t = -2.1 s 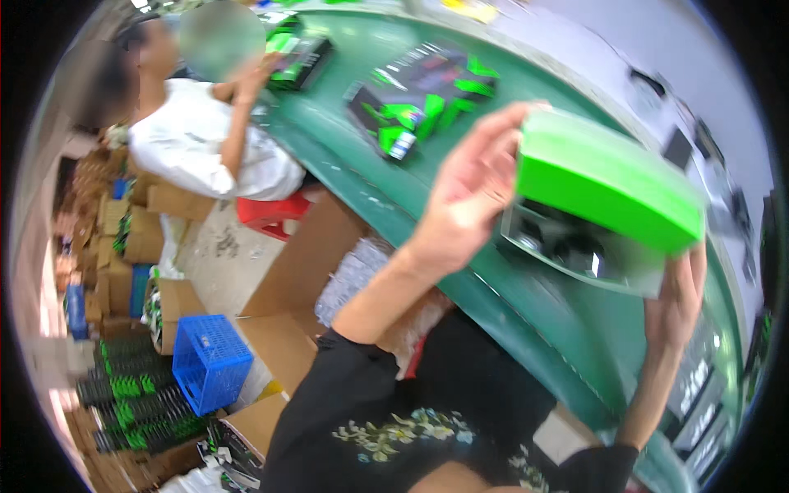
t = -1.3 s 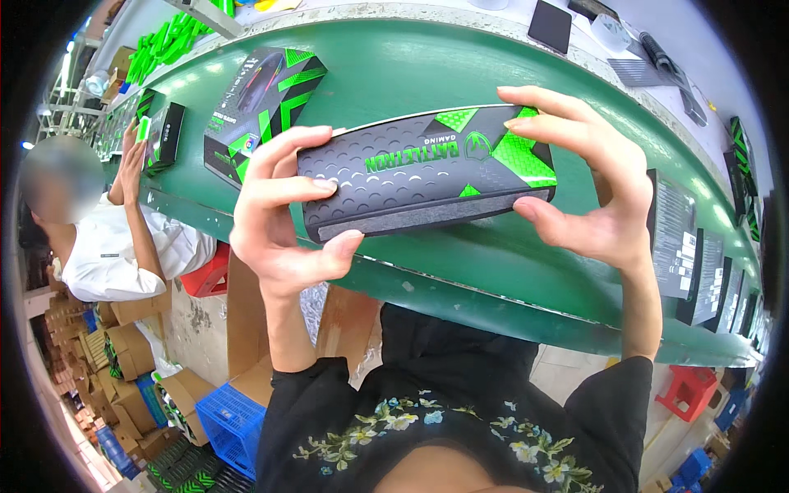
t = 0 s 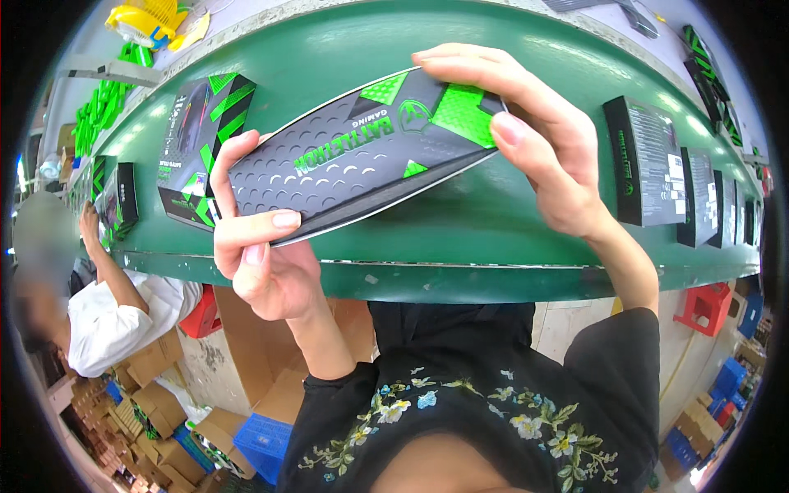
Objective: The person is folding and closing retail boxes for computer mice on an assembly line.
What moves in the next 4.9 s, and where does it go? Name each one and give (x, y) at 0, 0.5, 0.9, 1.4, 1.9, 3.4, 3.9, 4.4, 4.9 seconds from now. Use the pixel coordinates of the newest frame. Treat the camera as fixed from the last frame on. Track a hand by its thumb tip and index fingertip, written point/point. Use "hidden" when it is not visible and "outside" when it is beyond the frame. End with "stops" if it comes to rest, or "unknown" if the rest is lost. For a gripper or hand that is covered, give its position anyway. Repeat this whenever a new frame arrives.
black and green mouse box: (364, 154) (352, 142) (363, 129) (364, 120) (373, 123) (569, 156) stops
black and green mouse box: (203, 145) (203, 145) (203, 145) (203, 145) (203, 145) (348, 150) (343, 161) (344, 165) (350, 164)
white tape backing strip: hidden hidden hidden hidden hidden (437, 200) (473, 279) (300, 309) hidden
left hand: (250, 252)/(281, 216) (255, 228)/(285, 199) (356, 199)/(272, 198) (322, 146)/(265, 156) (226, 135)/(256, 75) (286, 230)/(278, 226) (281, 225)/(274, 231) (282, 232)/(272, 226) (289, 229)/(279, 229)
right hand: (505, 125)/(435, 70) (470, 115)/(415, 96) (397, 190)/(409, 91) (400, 118)/(417, 49) (441, 65)/(419, 27) (444, 189)/(443, 178) (484, 267)/(484, 256) (303, 347)/(289, 335) (413, 367)/(388, 339)

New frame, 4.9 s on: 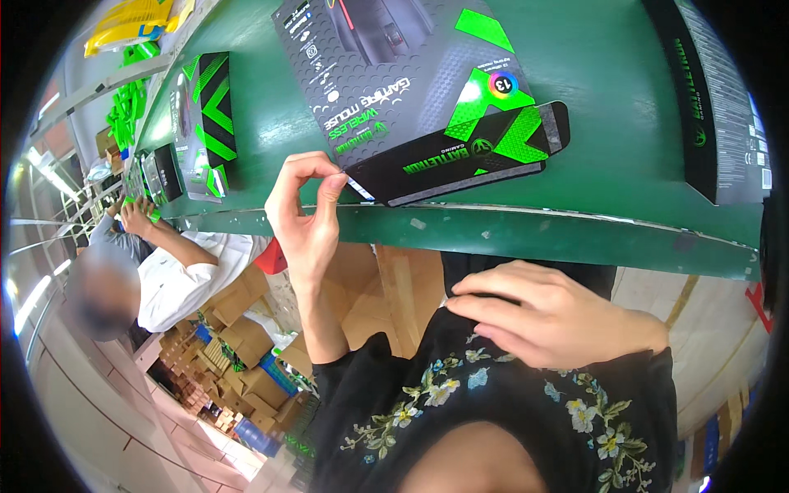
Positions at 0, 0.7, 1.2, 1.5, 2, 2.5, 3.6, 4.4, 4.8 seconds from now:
black and green mouse box: (407, 84) (414, 79) (428, 85) (461, 91) (452, 79) (389, 65) (562, 151) (590, 206) (612, 113)
white tape backing strip: (360, 189) (364, 190) (308, 273) hidden hidden hidden hidden hidden hidden
left hand: (343, 171)/(331, 173) (339, 173)/(340, 176) (298, 254)/(298, 252) (274, 284)/(271, 285) (375, 218)/(374, 179) (194, 204)/(154, 141) (459, 251)/(340, 206) (370, 327)/(392, 269) (436, 212)/(319, 27)
right hand: (491, 334)/(464, 304) (633, 220)/(624, 171) (639, 179)/(626, 134) (634, 161)/(613, 116) (647, 171)/(601, 116) unknown

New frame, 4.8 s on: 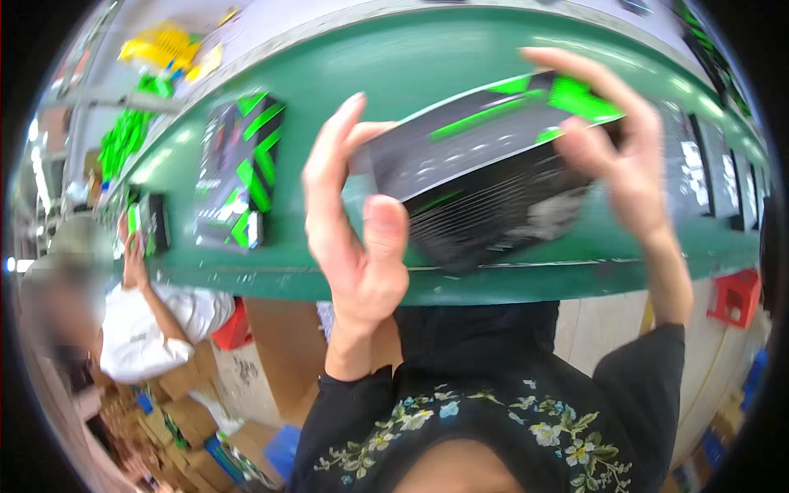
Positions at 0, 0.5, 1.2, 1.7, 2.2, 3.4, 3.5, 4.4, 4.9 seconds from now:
black and green mouse box: (487, 166) (585, 142) stops
black and green mouse box: (239, 170) (283, 147) (337, 183) (372, 175) (359, 185) (370, 183) (378, 178) (403, 193) (370, 184)
white tape backing strip: hidden hidden (313, 272) (331, 281) hidden hidden hidden hidden hidden
white tape backing strip: hidden hidden (432, 204) (473, 199) (455, 198) (472, 209) (476, 207) hidden hidden
left hand: (383, 199)/(338, 120) (259, 202)/(237, 196) (306, 259)/(300, 253) (311, 288)/(303, 286) (249, 320)/(247, 317) (327, 279)/(323, 262) (328, 279)/(323, 260) (342, 279)/(375, 239) (216, 246)/(215, 186)
right hand: (556, 133)/(539, 60) (421, 155)/(405, 117) (436, 181)/(439, 172) (465, 178)/(471, 169) (457, 183)/(463, 169) (468, 190)/(479, 181) (476, 190)/(482, 177) (544, 219)/(503, 183) (549, 90)/(510, 36)

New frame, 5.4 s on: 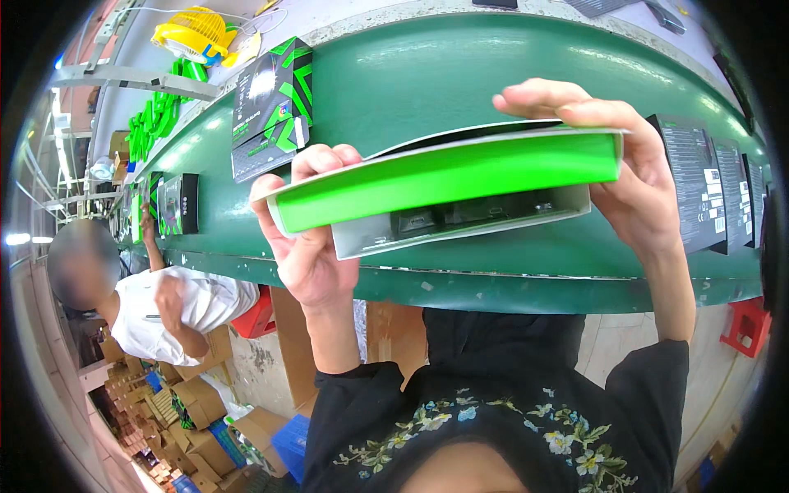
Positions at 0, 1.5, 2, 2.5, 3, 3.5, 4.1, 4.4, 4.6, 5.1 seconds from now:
black and green mouse box: (450, 191) (508, 194) (513, 205) (521, 215) (530, 185) (612, 190) (649, 159) stops
black and green mouse box: (271, 108) (271, 108) (271, 108) (271, 108) (271, 108) (271, 108) (321, 107) (362, 153) (377, 161) (387, 164)
white tape backing strip: hidden hidden hidden hidden hidden hidden (284, 174) (337, 238) (344, 243) (342, 250)
white tape backing strip: hidden hidden hidden hidden hidden hidden (381, 116) (462, 168) (476, 184) (480, 203)
left hand: (320, 239)/(254, 174) (372, 261)/(360, 247) (458, 260)/(417, 232) (451, 306)/(419, 201) (447, 249)/(422, 192) (343, 105)/(328, 78) (278, 170)/(274, 158) (329, 227)/(322, 219) (338, 231)/(332, 225) (328, 239)/(327, 241)
right hand: (613, 170)/(550, 90) (654, 181)/(615, 155) (613, 237)/(617, 174) (639, 267)/(615, 222) (636, 226)/(613, 109) (650, 107)/(647, 67) (383, 105)/(367, 92) (465, 152)/(458, 141) (482, 169)/(476, 155) (480, 177)/(482, 169)

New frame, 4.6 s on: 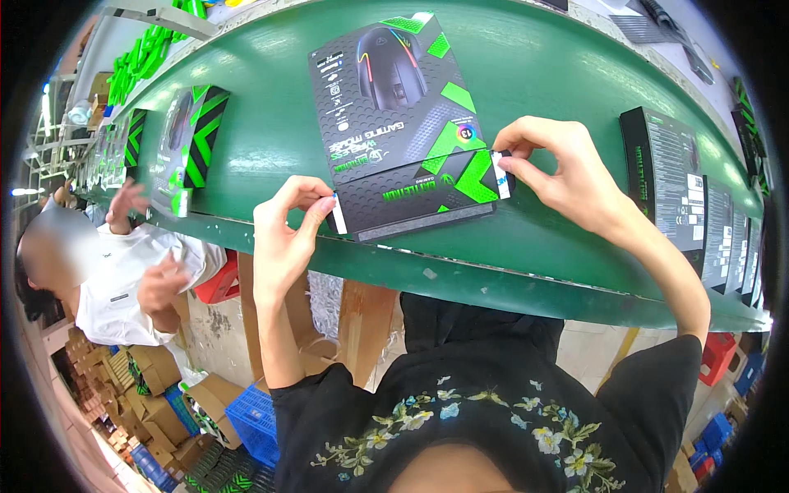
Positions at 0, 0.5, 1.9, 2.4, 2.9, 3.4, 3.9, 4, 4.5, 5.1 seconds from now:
black and green mouse box: (401, 129) (408, 134) (465, 157) (475, 144) (475, 144) (481, 145) (478, 137) (464, 110) (466, 124) (541, 159)
white tape backing strip: (502, 176) (501, 197) (561, 182) (368, 337) hidden hidden hidden hidden hidden hidden
left hand: (332, 201)/(326, 193) (320, 209)/(318, 211) (350, 310)/(357, 309) (352, 310)/(357, 308) (342, 312)/(337, 302) (393, 230)/(437, 203) (352, 224)/(348, 132) (287, 182)/(295, 100) (315, 170)/(263, 85) (411, 203)/(459, 190)
right hand: (511, 162)/(507, 146) (506, 170)/(510, 162) (569, 168)/(569, 160) (403, 327)/(389, 305) (613, 210)/(604, 177) (582, 214)/(557, 171) (638, 152)/(600, 84) (638, 131)/(592, 48) (639, 127)/(590, 61) (685, 199)/(639, 129)

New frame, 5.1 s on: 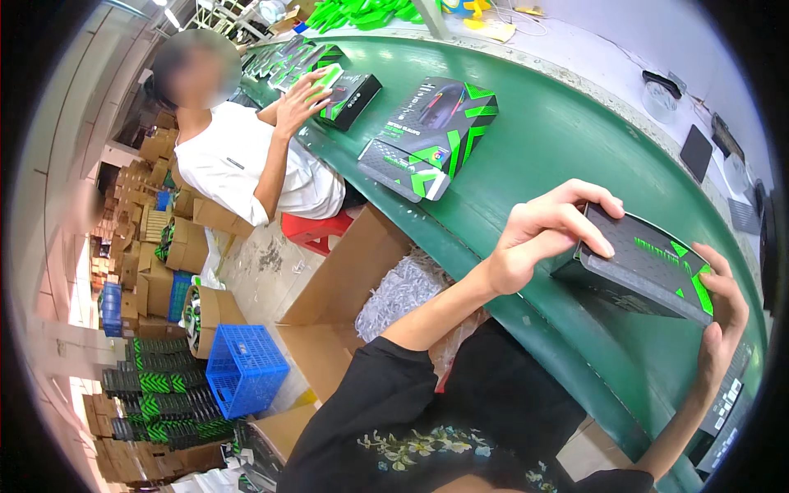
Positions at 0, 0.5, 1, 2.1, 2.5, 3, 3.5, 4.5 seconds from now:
black and green mouse box: (641, 265) (644, 263) (659, 265) (665, 274) (670, 281) (705, 331) stops
black and green mouse box: (432, 133) (432, 133) (432, 133) (432, 133) (432, 133) (482, 153) (541, 188) (568, 231)
left hand: (570, 244)/(600, 250) (602, 267)/(618, 240) (625, 250)/(631, 220) (594, 269)/(614, 249) (661, 304)/(640, 246) (449, 177)/(431, 145) (471, 219)/(465, 187) (505, 244)/(501, 245)
right hand: (713, 325)/(703, 275) (701, 307)/(710, 263) (710, 294)/(721, 253) (713, 316)/(716, 245) (686, 314)/(718, 252) unknown

